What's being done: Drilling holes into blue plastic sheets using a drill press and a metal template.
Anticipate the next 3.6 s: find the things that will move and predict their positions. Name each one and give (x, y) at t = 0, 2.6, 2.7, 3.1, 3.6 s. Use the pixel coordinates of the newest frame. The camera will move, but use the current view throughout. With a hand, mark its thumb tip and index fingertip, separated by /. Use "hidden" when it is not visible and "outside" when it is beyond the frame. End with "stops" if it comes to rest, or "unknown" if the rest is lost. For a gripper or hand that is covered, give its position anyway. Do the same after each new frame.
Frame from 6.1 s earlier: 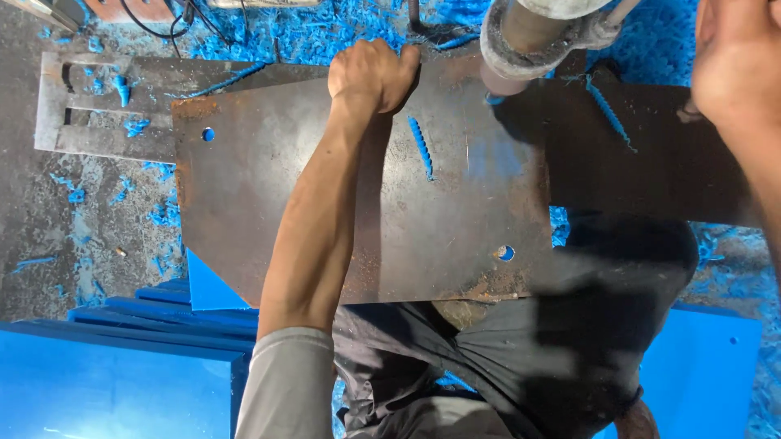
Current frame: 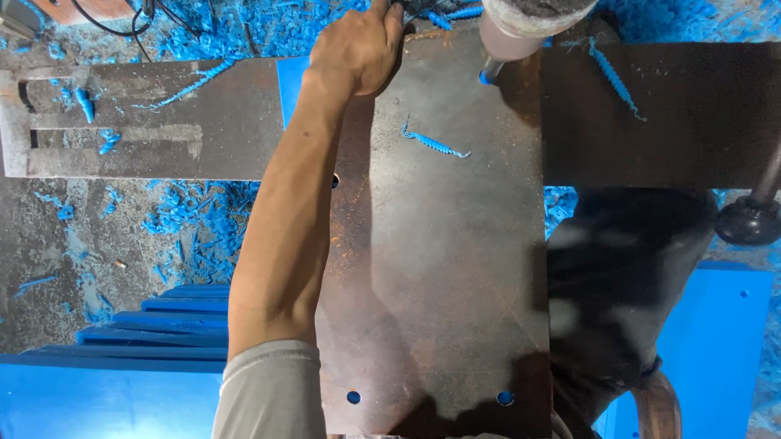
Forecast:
rusty metal template plate: (421, 238) (415, 223) (417, 222) (418, 225) (422, 225)
blue plastic sheet: (290, 83) (291, 64) (292, 62) (293, 63) (291, 56)
drill press feed handle with black knobs: (759, 201) hidden hidden hidden outside
left hand: (395, 10)/(382, 12) outside/(366, 4) outside/(360, 11) outside/(357, 10) outside/(359, 23)

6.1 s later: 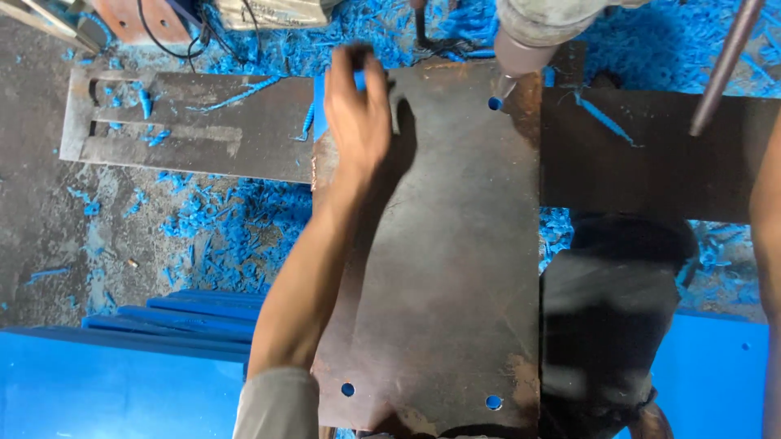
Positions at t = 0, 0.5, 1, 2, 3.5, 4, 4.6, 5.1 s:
rusty metal template plate: (427, 246) (427, 250) (437, 252) (393, 246) (538, 256) (596, 246) (604, 299) (621, 335)
blue plastic sheet: (321, 104) (343, 90) (348, 90) (364, 76) (475, 101) (465, 101) (467, 218) (451, 243)
drill press feed handle with black knobs: (726, 67) (742, 83) (760, 103) stops
left hand: (374, 58)/(368, 51) (317, 308)/(291, 289) (317, 350)/(316, 335) (319, 377)/(319, 369) (427, 438)/(444, 430) (483, 256)/(486, 266) (523, 374)/(498, 377) (470, 258)/(457, 230)

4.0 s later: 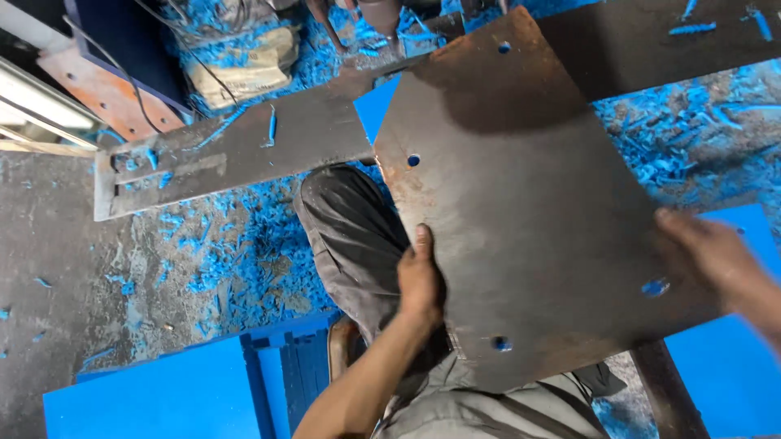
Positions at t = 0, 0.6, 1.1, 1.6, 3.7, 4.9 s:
rusty metal template plate: (537, 207) (580, 262) (585, 271) (589, 281) (723, 265) outside
blue plastic sheet: (376, 105) (405, 199) (394, 222) (399, 221) (399, 221) (559, 296)
left hand: (425, 227)/(439, 242) (481, 322)/(465, 334) (404, 225)/(387, 203) (463, 163)/(447, 159) (550, 243)/(533, 225) (496, 192)/(479, 160)
right hand: (661, 218)/(656, 233) (730, 261)/(723, 267) (765, 343)/(741, 327) (683, 417)/(685, 418) unknown

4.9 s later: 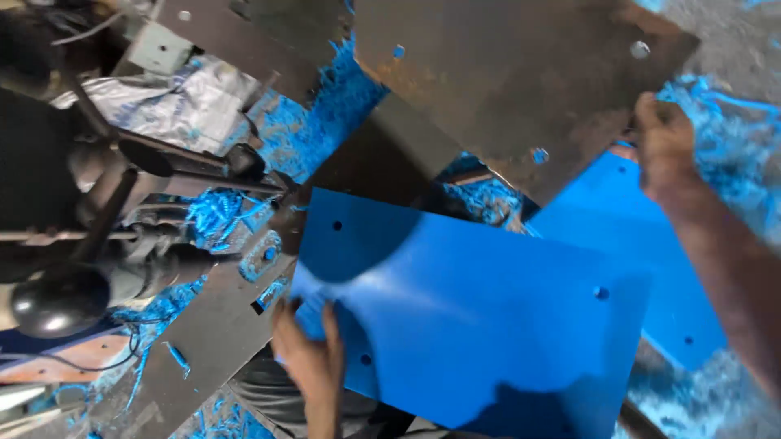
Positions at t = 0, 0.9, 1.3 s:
rusty metal template plate: (519, 67) (496, 69) (496, 69)
blue plastic sheet: (470, 317) (579, 356) (665, 358)
left hand: (330, 306)/(294, 298) (383, 339)/(367, 322) (539, 269)/(514, 264)
right hand: (657, 95)/(653, 94) (771, 358)/(759, 355) outside/(779, 414)

